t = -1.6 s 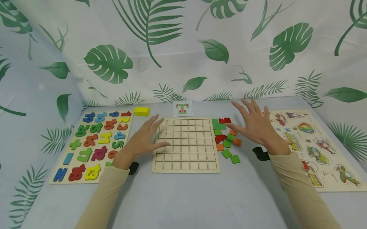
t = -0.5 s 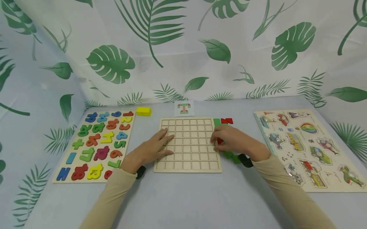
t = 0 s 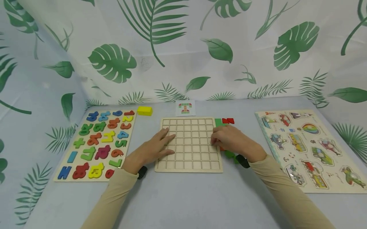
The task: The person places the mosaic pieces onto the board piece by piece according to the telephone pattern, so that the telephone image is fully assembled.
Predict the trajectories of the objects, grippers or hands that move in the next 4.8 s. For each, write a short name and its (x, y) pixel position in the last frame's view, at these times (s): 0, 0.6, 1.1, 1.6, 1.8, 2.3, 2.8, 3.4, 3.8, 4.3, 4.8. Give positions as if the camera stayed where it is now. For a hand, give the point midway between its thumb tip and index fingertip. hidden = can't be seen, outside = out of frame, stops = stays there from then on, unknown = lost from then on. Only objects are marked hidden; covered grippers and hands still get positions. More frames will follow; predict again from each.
red quarter-circle tile: (231, 121) (231, 121) (231, 121) (231, 121) (231, 121) (230, 120) (230, 119) (231, 119) (233, 119) (233, 118) (222, 119)
right hand: (220, 146) (220, 145) (231, 128) (237, 121) (236, 121) (236, 122) (236, 121) (236, 120) (237, 121) (235, 120) (226, 120)

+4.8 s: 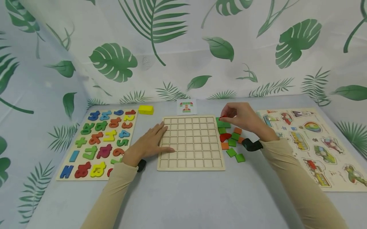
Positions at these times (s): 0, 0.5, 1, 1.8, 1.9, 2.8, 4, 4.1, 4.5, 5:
red quarter-circle tile: (223, 118) (216, 118) (212, 119) (205, 124) stops
right hand: (227, 119) (220, 120) (216, 121) (209, 123) (209, 123) (208, 123) (210, 123) (213, 122) (233, 123) (233, 125)

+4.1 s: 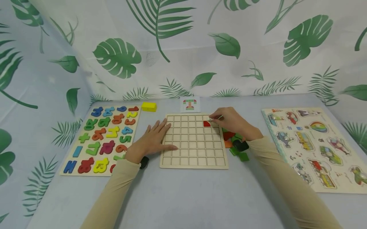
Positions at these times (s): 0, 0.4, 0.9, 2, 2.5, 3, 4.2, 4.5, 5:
green square tile: hidden (231, 123) (231, 123) (233, 124) (233, 123) (224, 118) (200, 124) stops
right hand: (217, 121) (237, 122) (237, 123) (238, 125) (238, 125) (229, 119) (205, 122) stops

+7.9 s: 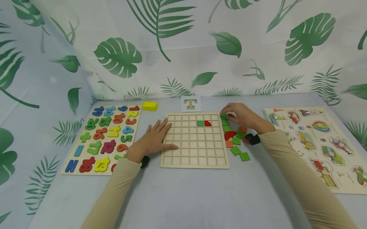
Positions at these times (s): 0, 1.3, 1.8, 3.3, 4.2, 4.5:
green square tile: (224, 117) (228, 119) (227, 118) (210, 117) (193, 123) (193, 124)
right hand: (230, 117) (233, 119) (232, 120) (215, 117) (198, 122) (198, 123)

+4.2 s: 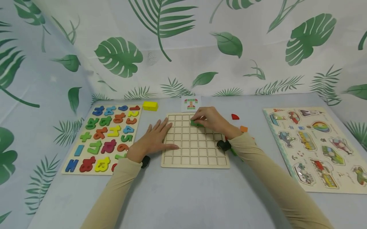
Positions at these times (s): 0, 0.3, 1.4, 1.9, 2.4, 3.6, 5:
right hand: (199, 122) (198, 123) (198, 124) (200, 123) (222, 122) (228, 125) (237, 124)

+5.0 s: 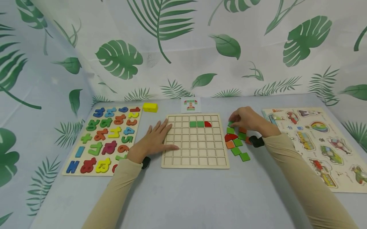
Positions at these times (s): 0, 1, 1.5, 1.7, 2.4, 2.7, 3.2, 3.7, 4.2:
green square tile: (231, 124) (231, 124) (211, 117) (197, 118) (186, 124) stops
right hand: (236, 125) (236, 124) (215, 117) (202, 118) (190, 122) stops

